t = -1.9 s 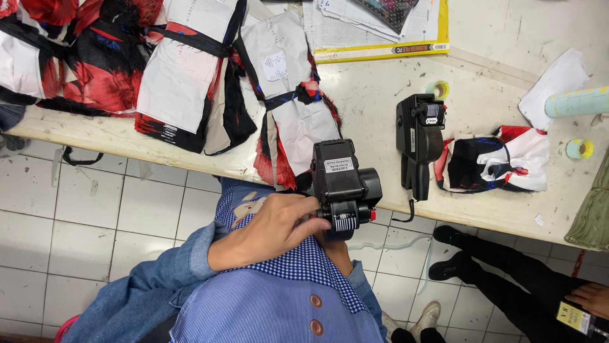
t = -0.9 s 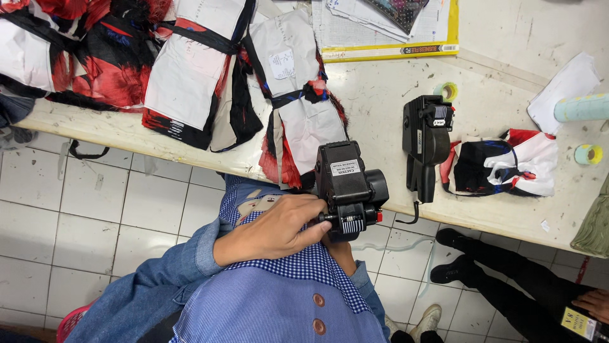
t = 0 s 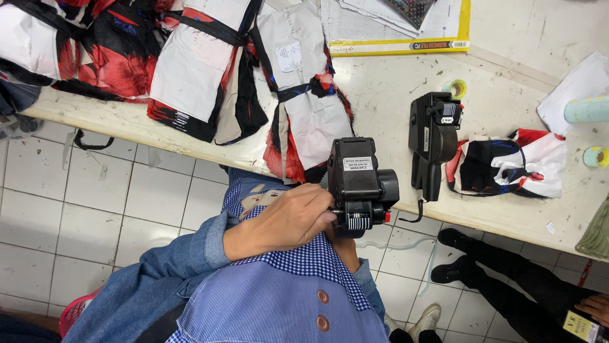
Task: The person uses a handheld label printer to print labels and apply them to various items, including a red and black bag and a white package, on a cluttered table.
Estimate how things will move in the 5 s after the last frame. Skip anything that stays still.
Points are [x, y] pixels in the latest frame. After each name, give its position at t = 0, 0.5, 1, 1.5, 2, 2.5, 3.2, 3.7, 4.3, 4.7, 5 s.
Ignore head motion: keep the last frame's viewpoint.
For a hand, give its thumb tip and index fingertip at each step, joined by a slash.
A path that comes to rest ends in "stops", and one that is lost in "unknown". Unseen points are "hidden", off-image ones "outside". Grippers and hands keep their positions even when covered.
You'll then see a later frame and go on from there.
black handheld label gun: [360, 185] [357, 186] [357, 185] [388, 160] [397, 156] [397, 158] [397, 158] [397, 158] [398, 150] [388, 170] [375, 193]
tied bundle of red and black fabric pieces with white paper: [303, 93] [303, 93] [303, 93] [303, 93] [300, 95] [302, 96] [304, 95] [298, 78] [282, 57] [283, 68] [284, 77]
left hand: [334, 216]/[327, 213] [333, 212]/[326, 215] [331, 195]/[314, 224] [291, 167]/[311, 151] [325, 155]/[330, 154] [310, 189]/[320, 170] [319, 124]/[288, 77] [306, 101]/[291, 70] [306, 95]/[319, 76] [299, 117]/[292, 116] [305, 159]/[304, 152]
right hand: [299, 297]/[302, 287] [295, 260]/[298, 251] [329, 216]/[331, 208] [369, 192]/[376, 197] [384, 174]/[416, 166] [357, 153]/[328, 148] [343, 126]/[357, 111] [311, 98]/[333, 85] [378, 160]/[410, 161] [357, 189]/[364, 192] [351, 222]/[350, 231]

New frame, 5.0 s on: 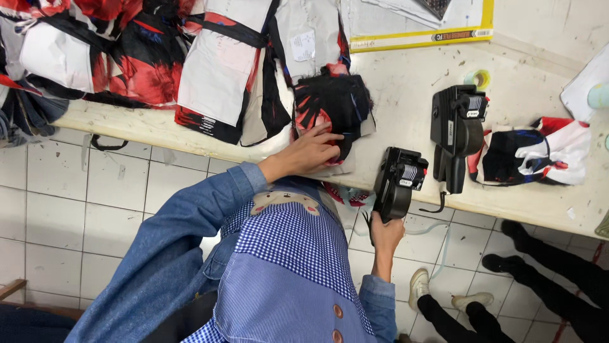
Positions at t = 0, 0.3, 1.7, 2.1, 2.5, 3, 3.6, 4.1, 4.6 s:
black handheld label gun: [397, 186] [368, 214] [355, 208] [357, 217] [346, 206] [349, 201] [356, 202] [357, 199] [354, 197]
tied bundle of red and black fabric pieces with white paper: [322, 84] [328, 89] stops
left hand: [333, 158]/[333, 152] [332, 159]/[335, 153] [330, 124]/[324, 123] [337, 140]/[333, 132] [342, 149]/[339, 142] [338, 135]/[337, 136] [344, 153]/[344, 141] [337, 146]/[336, 144] [344, 153]/[344, 145]
right hand: [376, 216]/[377, 225] [360, 237]/[360, 252] [346, 235]/[357, 245] [353, 246]/[361, 253] [343, 236]/[352, 235] [348, 232]/[356, 231] [358, 234]/[366, 234] [358, 232]/[366, 229] [355, 232]/[364, 227]

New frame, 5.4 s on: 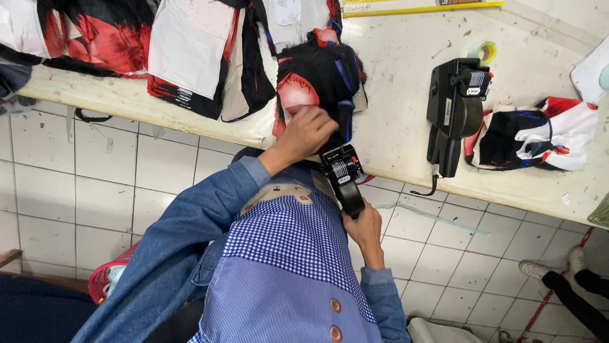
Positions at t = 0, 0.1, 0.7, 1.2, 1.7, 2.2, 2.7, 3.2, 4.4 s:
black handheld label gun: [344, 177] [347, 187] [352, 194] [353, 191] [351, 189] stops
left hand: [329, 124]/[327, 127] [329, 149]/[331, 138] [319, 144]/[322, 134] [319, 136]/[319, 127] [318, 142]/[319, 129] [315, 138]/[318, 127] [320, 151]/[319, 138] [316, 149]/[319, 138] [314, 132]/[316, 118]
right hand: [344, 214]/[353, 209] [346, 222]/[355, 214] [349, 225]/[358, 218] [350, 224]/[358, 216] [352, 220]/[359, 214] stops

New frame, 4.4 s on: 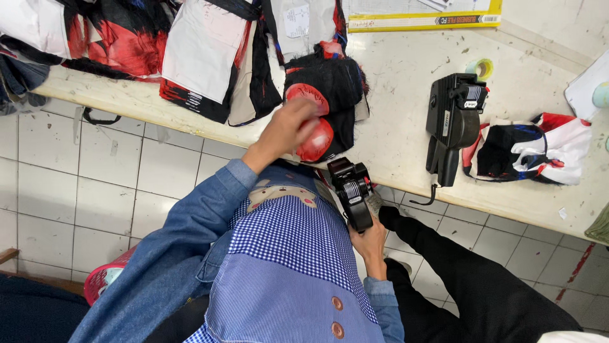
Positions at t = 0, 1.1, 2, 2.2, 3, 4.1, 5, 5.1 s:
black handheld label gun: [351, 191] [349, 188] [353, 192] [346, 180] [354, 190] [351, 185] [356, 186] [349, 179]
left hand: [320, 134]/[323, 121] [310, 105]/[308, 94] [320, 119]/[321, 111] [318, 106]/[315, 103] [323, 123]/[327, 114] [312, 98]/[310, 90] [313, 100]/[308, 90] [323, 107]/[321, 103]
right hand: [349, 223]/[356, 223] [347, 221]/[356, 213] [352, 223]/[361, 215] [347, 213]/[355, 206] [352, 222]/[360, 215] [348, 216]/[357, 210] [352, 218]/[360, 215] [349, 213]/[357, 209]

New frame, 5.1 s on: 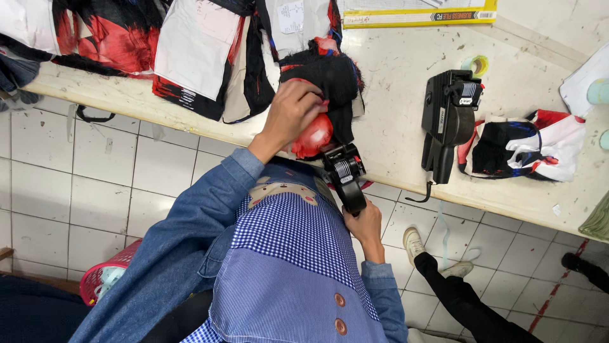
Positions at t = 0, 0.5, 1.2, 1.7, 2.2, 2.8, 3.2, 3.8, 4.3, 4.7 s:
black handheld label gun: [345, 176] [345, 175] [352, 188] [351, 186] [353, 185] [348, 177] [353, 185] [347, 177] [351, 179] [354, 181]
left hand: [318, 105]/[315, 101] [329, 115]/[326, 113] [321, 120]/[324, 110] [314, 113]/[316, 99] [306, 97]/[304, 89] [306, 92]/[302, 84] [319, 126]/[322, 112] [307, 93]/[306, 81] [311, 96]/[308, 86] [323, 139]/[321, 125]
right hand: [346, 210]/[353, 206] [346, 211]/[354, 205] [351, 219]/[359, 212] [349, 217]/[359, 217] [349, 217]/[359, 216] [348, 210]/[358, 207] [353, 215]/[361, 214] [348, 210]/[357, 205] [349, 210]/[357, 206] [353, 214]/[360, 211]

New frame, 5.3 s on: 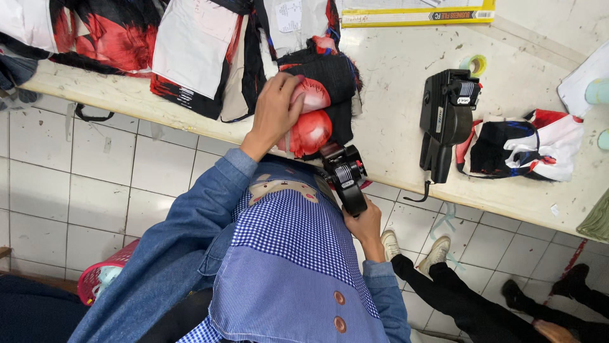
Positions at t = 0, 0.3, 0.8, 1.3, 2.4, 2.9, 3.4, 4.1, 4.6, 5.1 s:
black handheld label gun: [345, 176] [349, 189] [352, 187] [351, 190] [353, 181] [354, 180] [351, 181] [344, 174] stops
left hand: [307, 100]/[305, 88] [321, 150]/[323, 133] [322, 150]/[330, 134] [320, 148]/[324, 136] [309, 109]/[310, 97] [313, 112]/[315, 100] [315, 136]/[319, 123] [306, 100]/[302, 87] [303, 93]/[301, 80] [305, 94]/[302, 83]

